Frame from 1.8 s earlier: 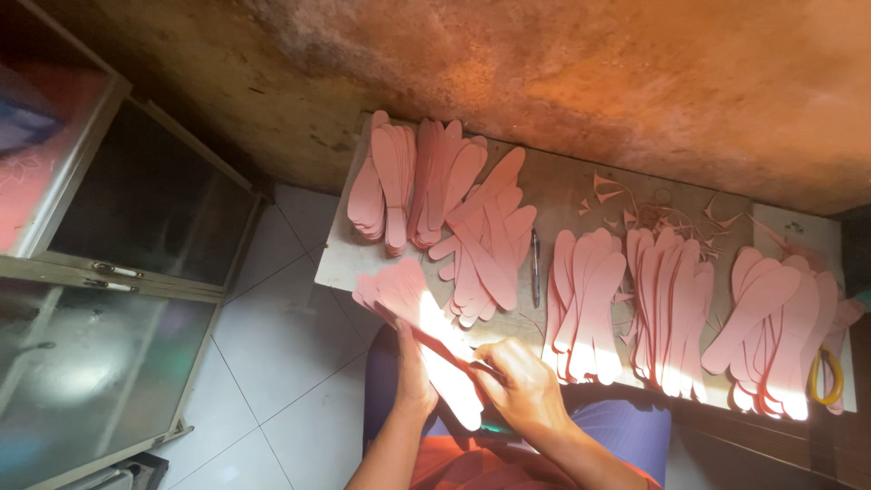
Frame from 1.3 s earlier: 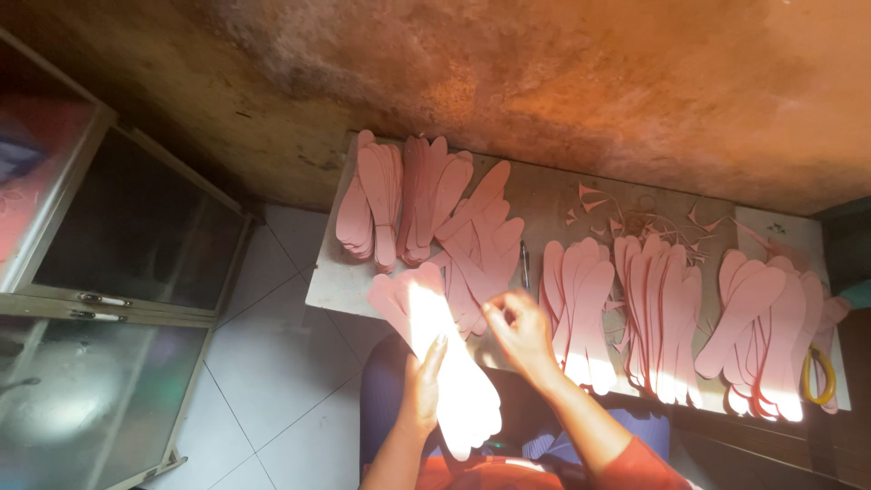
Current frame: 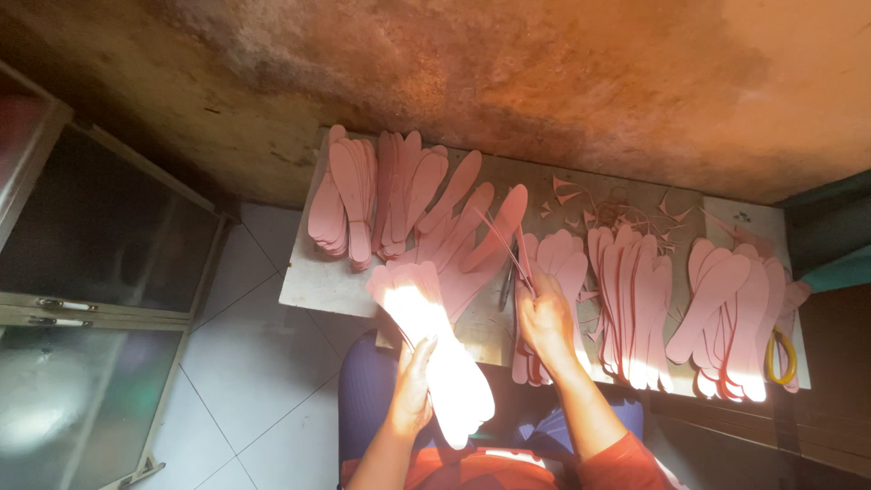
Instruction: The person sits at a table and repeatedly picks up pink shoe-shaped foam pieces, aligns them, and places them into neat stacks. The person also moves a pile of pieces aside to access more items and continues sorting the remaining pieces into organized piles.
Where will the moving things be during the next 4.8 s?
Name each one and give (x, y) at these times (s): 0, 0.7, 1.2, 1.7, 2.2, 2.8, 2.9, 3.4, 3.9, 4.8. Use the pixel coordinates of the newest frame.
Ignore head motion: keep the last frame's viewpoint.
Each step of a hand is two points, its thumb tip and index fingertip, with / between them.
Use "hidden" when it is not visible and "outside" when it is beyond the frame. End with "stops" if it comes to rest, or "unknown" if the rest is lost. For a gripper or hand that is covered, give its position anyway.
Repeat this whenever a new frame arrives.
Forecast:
thick fanned stack of pink foam insoles: (435, 348) (436, 347) (436, 357) (433, 348) (436, 324) (447, 340) (445, 342) (435, 347) (426, 381) (427, 371)
few pink foam insoles: (501, 248) (476, 283) (489, 300) (499, 296) (428, 379) (491, 307) (504, 303) (476, 412) hidden hidden
left hand: (430, 338)/(431, 315) (433, 333)/(427, 313) (433, 338)/(424, 315) (422, 323)/(420, 306) (439, 330)/(450, 314) (422, 324)/(452, 301) (417, 329)/(454, 303) (437, 344)/(442, 326) (436, 381)/(442, 358) (386, 343)/(432, 329)
right hand: (519, 282)/(525, 253) (487, 325)/(504, 287) (490, 335)/(489, 317) (500, 347)/(496, 332) (491, 382)/(482, 364) (491, 361)/(492, 351) (487, 363)/(492, 351) (509, 365)/(501, 351) (494, 289)/(477, 266) (435, 373)/(429, 361)

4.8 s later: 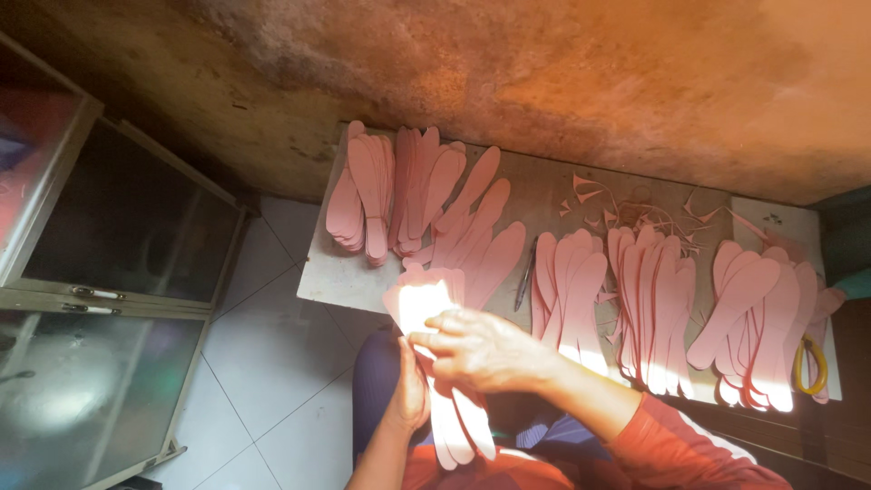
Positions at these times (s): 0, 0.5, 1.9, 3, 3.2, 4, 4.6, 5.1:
thick fanned stack of pink foam insoles: (441, 367) (430, 354) (429, 354) (432, 360) (431, 358) (426, 369) (433, 366) (410, 370)
dark pen: (524, 279) (524, 279) (524, 279) (524, 279) (524, 279) (528, 243) (563, 219) (589, 202)
left hand: (401, 338)/(447, 326) (424, 343)/(450, 342) (423, 341)/(449, 331) (431, 349)/(445, 344) (426, 345)/(437, 333) (423, 363)/(440, 352) (432, 370)/(445, 354) (402, 367)/(423, 359)
right hand: (449, 371)/(444, 358) (450, 240)/(442, 237) (458, 389)/(441, 377) (472, 252)/(496, 236) (478, 289)/(488, 244) (501, 276)/(497, 272) (539, 199)/(532, 183) (452, 310)/(441, 298)

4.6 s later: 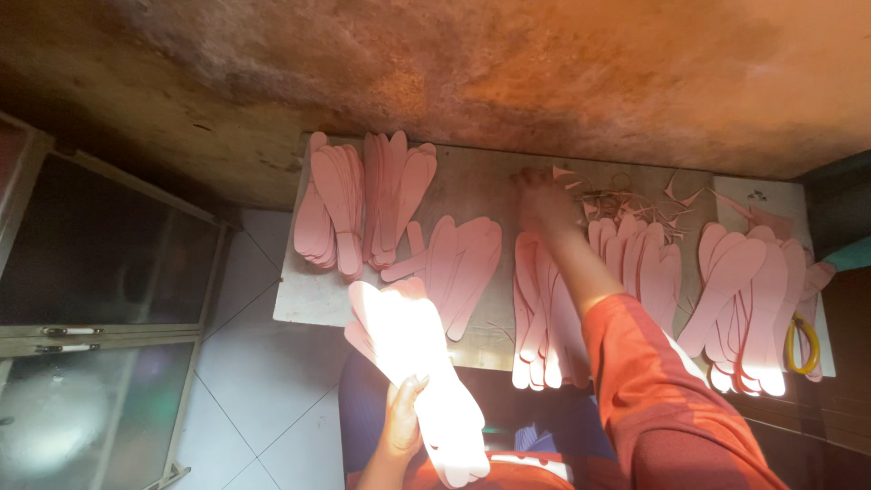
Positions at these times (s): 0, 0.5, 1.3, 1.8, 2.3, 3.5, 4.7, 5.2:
thick fanned stack of pink foam insoles: (422, 374) (399, 380) (412, 378) (411, 380) (419, 378) (430, 378) (428, 373) (423, 373)
dark pen: (539, 217) (566, 195) stops
small bunch of pink foam insoles: (460, 269) (461, 258) (464, 267) (474, 258) (475, 257) (490, 263) (463, 260) (488, 271)
left hand: (421, 378)/(434, 360) (390, 378)/(411, 368) (409, 375)/(426, 365) (409, 376)/(426, 367) (415, 375)/(429, 362) (427, 367)/(447, 363) (422, 365)/(441, 354) (421, 366)/(442, 359)
right hand: (517, 194)/(509, 177) (438, 315)/(426, 303) (460, 284)/(494, 259) (467, 274)/(491, 244) (456, 290)/(460, 288) (485, 271)/(499, 257) (479, 297)/(490, 273) (465, 280)/(480, 263)

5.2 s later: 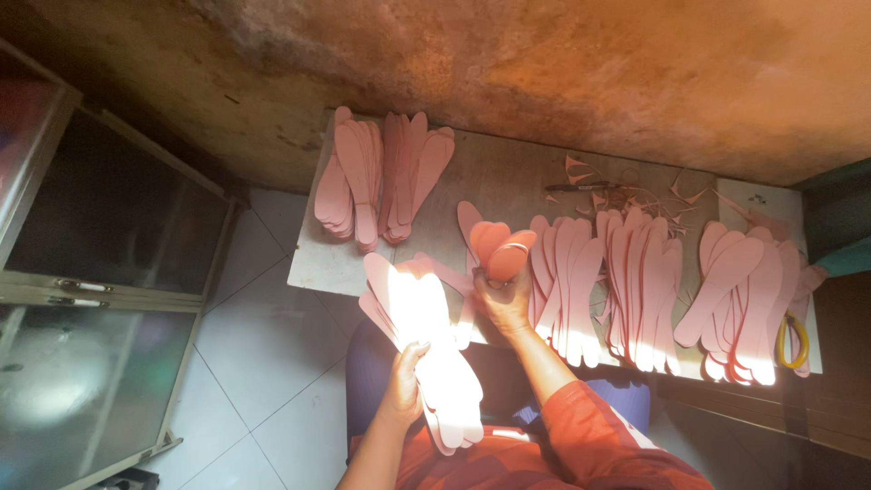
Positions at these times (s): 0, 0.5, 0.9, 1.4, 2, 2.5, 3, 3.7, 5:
thick fanned stack of pink foam insoles: (427, 351) (436, 348) (449, 357) (453, 364) (472, 384) (469, 381) (457, 375) (429, 363) (423, 369)
small bunch of pink foam insoles: (498, 255) (485, 285) (485, 295) (507, 309) (442, 442) hidden hidden hidden hidden
thin bunch of pink foam insoles: (468, 225) (468, 225) (468, 225) (468, 225) (468, 225) (468, 225) (468, 225) (482, 262) (490, 259)
left hand: (426, 344)/(446, 339) (446, 342)/(446, 319) (449, 338)/(467, 326) (453, 343)/(458, 328) (445, 354)/(490, 360) (423, 339)/(490, 340) (455, 379)/(480, 356) (434, 358)/(452, 342) (428, 361)/(444, 345)
right hand: (474, 263)/(490, 247) (467, 321)/(473, 302) (465, 341)/(470, 296) (498, 343)/(488, 315) (474, 396)/(467, 398) (499, 416)/(438, 405) (505, 345)/(508, 300) (467, 310)/(480, 281) (492, 277)/(494, 273)

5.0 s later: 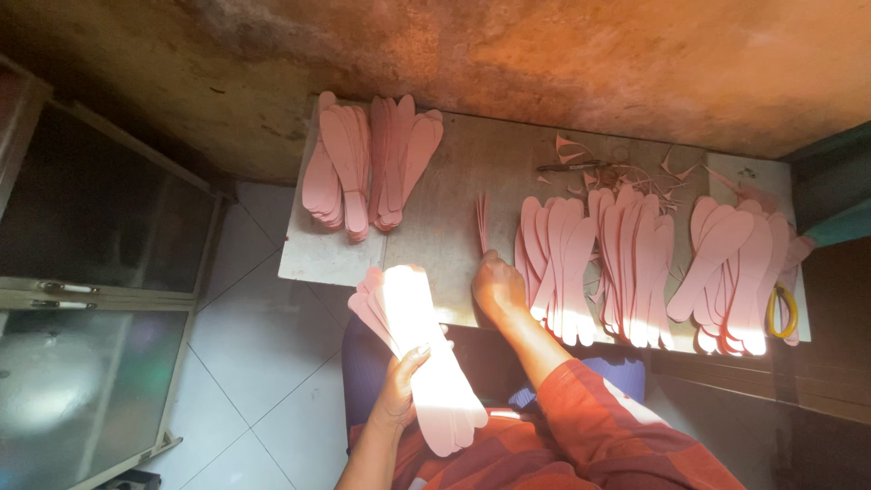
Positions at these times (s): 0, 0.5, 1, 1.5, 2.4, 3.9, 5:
thick fanned stack of pink foam insoles: (419, 357) (414, 352) (433, 341) (443, 379) (454, 316) (466, 218) (381, 368)
thin bunch of pink foam insoles: (483, 242) (468, 217) (428, 421) hidden hidden hidden hidden
left hand: (424, 349)/(439, 332) (420, 345)/(436, 326) (433, 332)/(448, 329) (449, 391)/(458, 360) (470, 328)/(471, 302) (496, 268)/(452, 238) (373, 355)/(372, 312)
right hand: (485, 262)/(488, 258) (475, 273)/(476, 256) (494, 379)/(472, 369) (452, 353)/(445, 301) (465, 307)/(437, 280) (457, 273)/(489, 240) (381, 181)/(425, 175)

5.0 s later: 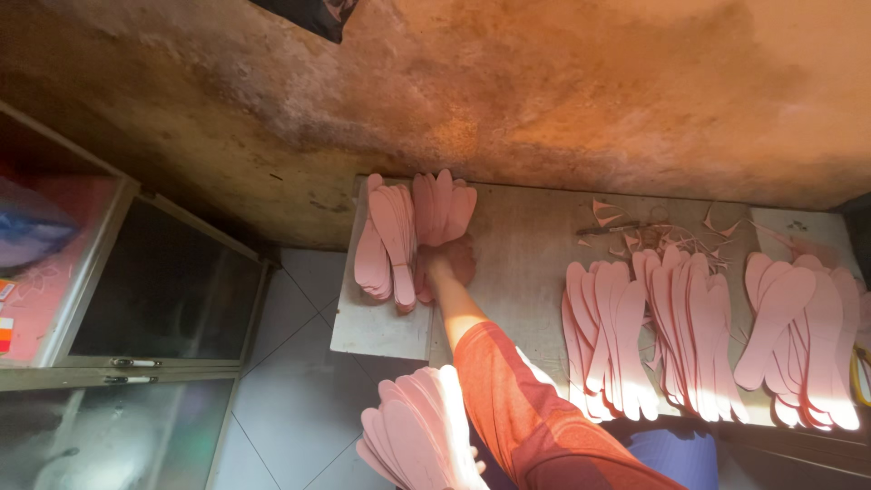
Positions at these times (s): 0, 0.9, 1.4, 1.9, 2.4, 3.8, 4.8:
thick fanned stack of pink foam insoles: (429, 438) (445, 432) (444, 418) (496, 382) (491, 366) (507, 388) (544, 374)
narrow stack of pink foam insoles: (438, 229) (490, 272) (514, 234) (684, 221) (692, 223) stops
short pile of pink foam insoles: (608, 339) (608, 339) (608, 339) (608, 339) (608, 339) (608, 339) (624, 324)
leaning pile of pink foam insoles: (687, 333) (687, 333) (687, 333) (687, 333) (687, 333) (677, 314) (700, 322)
left hand: (422, 425)/(417, 378) (441, 418)/(431, 369) (449, 412)/(432, 361) (505, 405)/(515, 387) (507, 389)/(507, 363) (523, 412)/(519, 396) (573, 403)/(565, 384)
right hand: (421, 247)/(462, 239) (498, 285)/(508, 258) (520, 263)/(532, 242) (691, 245)/(689, 223) (614, 324)/(638, 292) (626, 323)/(660, 287) (588, 330)/(587, 280)

